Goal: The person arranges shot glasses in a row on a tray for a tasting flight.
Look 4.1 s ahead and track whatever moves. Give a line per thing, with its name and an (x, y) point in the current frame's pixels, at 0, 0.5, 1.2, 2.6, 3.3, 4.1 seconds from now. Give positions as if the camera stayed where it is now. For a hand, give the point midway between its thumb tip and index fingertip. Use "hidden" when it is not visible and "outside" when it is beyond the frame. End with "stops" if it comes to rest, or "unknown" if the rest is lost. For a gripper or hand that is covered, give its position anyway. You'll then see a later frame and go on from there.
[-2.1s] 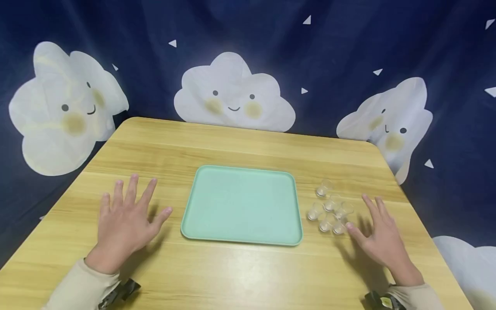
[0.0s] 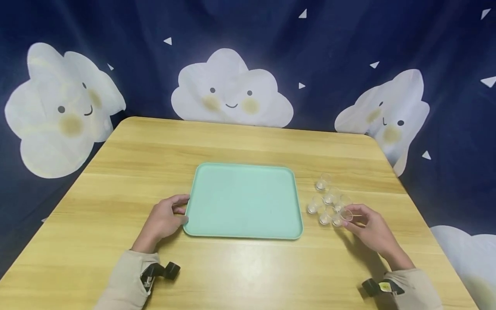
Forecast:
clear shot glass: (341, 219) (347, 216) (347, 196) (288, 180) (261, 177) (242, 174)
right hand: (343, 217) (349, 215) (348, 195) (287, 175) (258, 173) (238, 172)

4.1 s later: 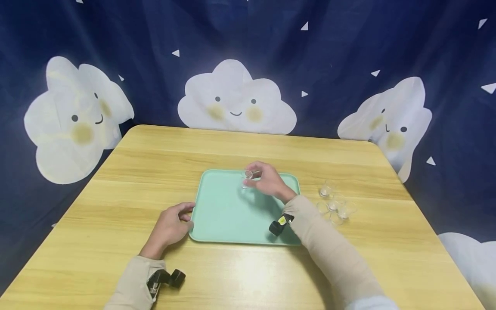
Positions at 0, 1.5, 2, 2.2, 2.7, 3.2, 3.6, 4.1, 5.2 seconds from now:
clear shot glass: (247, 179) (221, 179) (212, 185) (210, 187) (209, 190) (206, 191) stops
right hand: (243, 177) (215, 176) (207, 183) (204, 186) (203, 190) (200, 191) (201, 191) (208, 186) (286, 150)

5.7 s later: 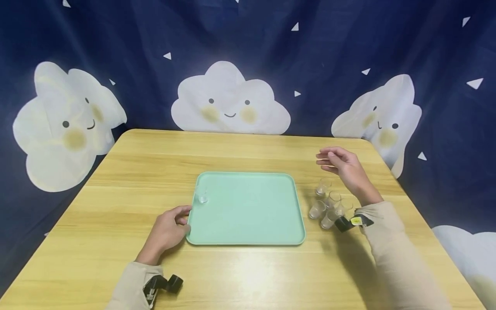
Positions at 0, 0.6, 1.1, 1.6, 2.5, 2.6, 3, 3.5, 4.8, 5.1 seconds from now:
clear shot glass: (341, 208) (341, 208) (341, 208) (341, 208) (344, 208) (344, 208) (346, 205) (349, 199) (291, 182) (275, 183)
right hand: (323, 153) (344, 177) (346, 191) (346, 200) (344, 207) (344, 207) (346, 204) (348, 195) (290, 178) (274, 178)

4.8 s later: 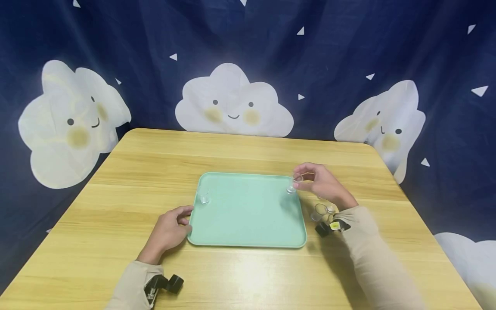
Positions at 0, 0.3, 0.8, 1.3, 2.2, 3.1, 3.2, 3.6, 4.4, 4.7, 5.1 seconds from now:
clear shot glass: (295, 184) (278, 185) (256, 186) (242, 189) (225, 193) (223, 194) stops
right hand: (293, 180) (277, 180) (254, 183) (239, 187) (221, 191) (218, 194) (218, 195) (218, 195) (245, 180) (264, 176) (301, 173)

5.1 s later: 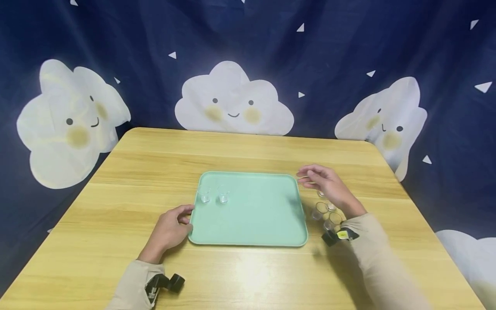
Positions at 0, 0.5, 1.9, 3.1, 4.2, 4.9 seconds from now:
clear shot glass: (331, 222) (331, 222) (333, 223) (335, 212) (313, 194) (290, 186)
right hand: (302, 172) (332, 191) (333, 224) (334, 211) (311, 193) (287, 183)

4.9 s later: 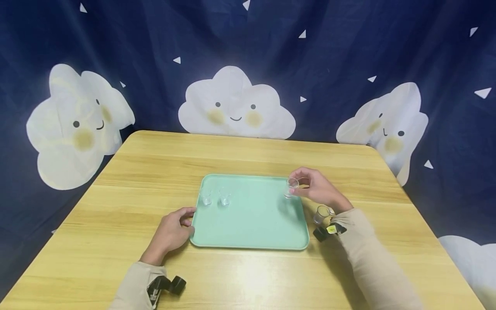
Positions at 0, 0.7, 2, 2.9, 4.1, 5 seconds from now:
clear shot glass: (291, 189) (267, 189) (246, 195) (245, 196) stops
right hand: (288, 186) (264, 187) (242, 194) (244, 195) (307, 180) (315, 205)

